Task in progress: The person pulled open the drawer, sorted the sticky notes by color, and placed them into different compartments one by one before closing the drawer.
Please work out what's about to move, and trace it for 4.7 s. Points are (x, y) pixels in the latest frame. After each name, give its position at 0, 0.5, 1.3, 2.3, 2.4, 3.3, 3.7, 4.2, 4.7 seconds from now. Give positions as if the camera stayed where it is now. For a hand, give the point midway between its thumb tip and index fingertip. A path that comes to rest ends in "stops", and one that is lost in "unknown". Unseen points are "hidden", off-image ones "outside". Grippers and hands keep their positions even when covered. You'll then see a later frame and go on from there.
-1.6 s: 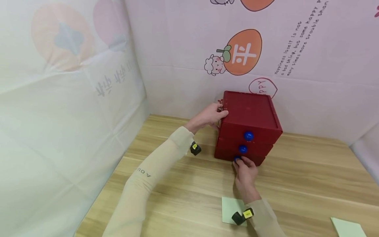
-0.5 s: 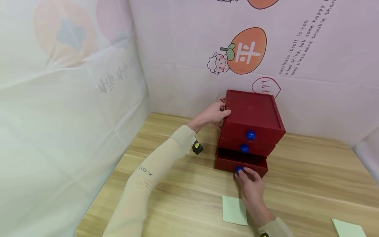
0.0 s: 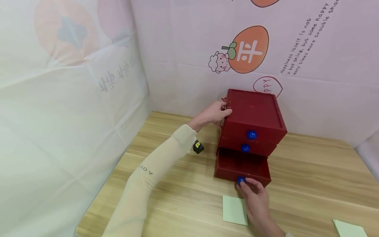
light green sticky note: (235, 210) (235, 210) (235, 210) (235, 210) (235, 210) (235, 214) (235, 216) stops
right hand: (248, 179) (249, 186) (242, 195) (231, 204) (230, 205) (229, 207) (230, 206) (234, 203) (238, 204)

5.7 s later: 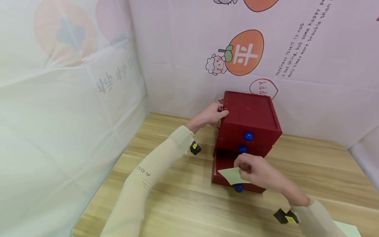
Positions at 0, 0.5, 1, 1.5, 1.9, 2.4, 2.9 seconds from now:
light green sticky note: (235, 176) (234, 163) (228, 167) (225, 169) stops
right hand: (241, 172) (244, 158) (239, 163) (237, 165) (237, 167) (247, 173) (281, 173)

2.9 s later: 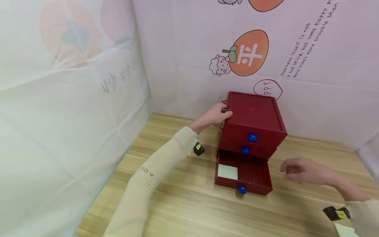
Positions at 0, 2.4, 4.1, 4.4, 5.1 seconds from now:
light green sticky note: (346, 231) hidden hidden hidden (340, 201)

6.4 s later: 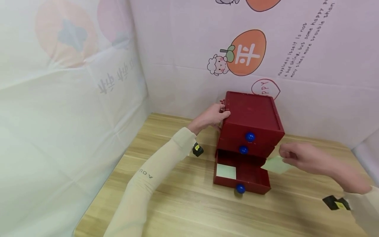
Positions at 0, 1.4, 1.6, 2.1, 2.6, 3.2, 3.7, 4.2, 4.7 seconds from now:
light green sticky note: (277, 165) (253, 174) stops
right hand: (287, 161) (255, 169) (254, 170) (251, 170) (247, 174) (242, 195) (238, 199) (241, 196) (242, 193)

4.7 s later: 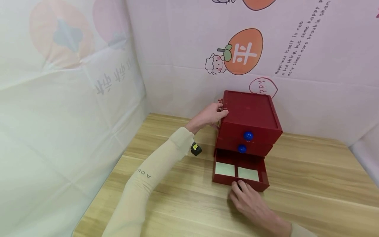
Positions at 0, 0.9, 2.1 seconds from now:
red drawer with blue knob: (240, 172) (240, 164) (239, 156)
right hand: (240, 192) (241, 177) (240, 164)

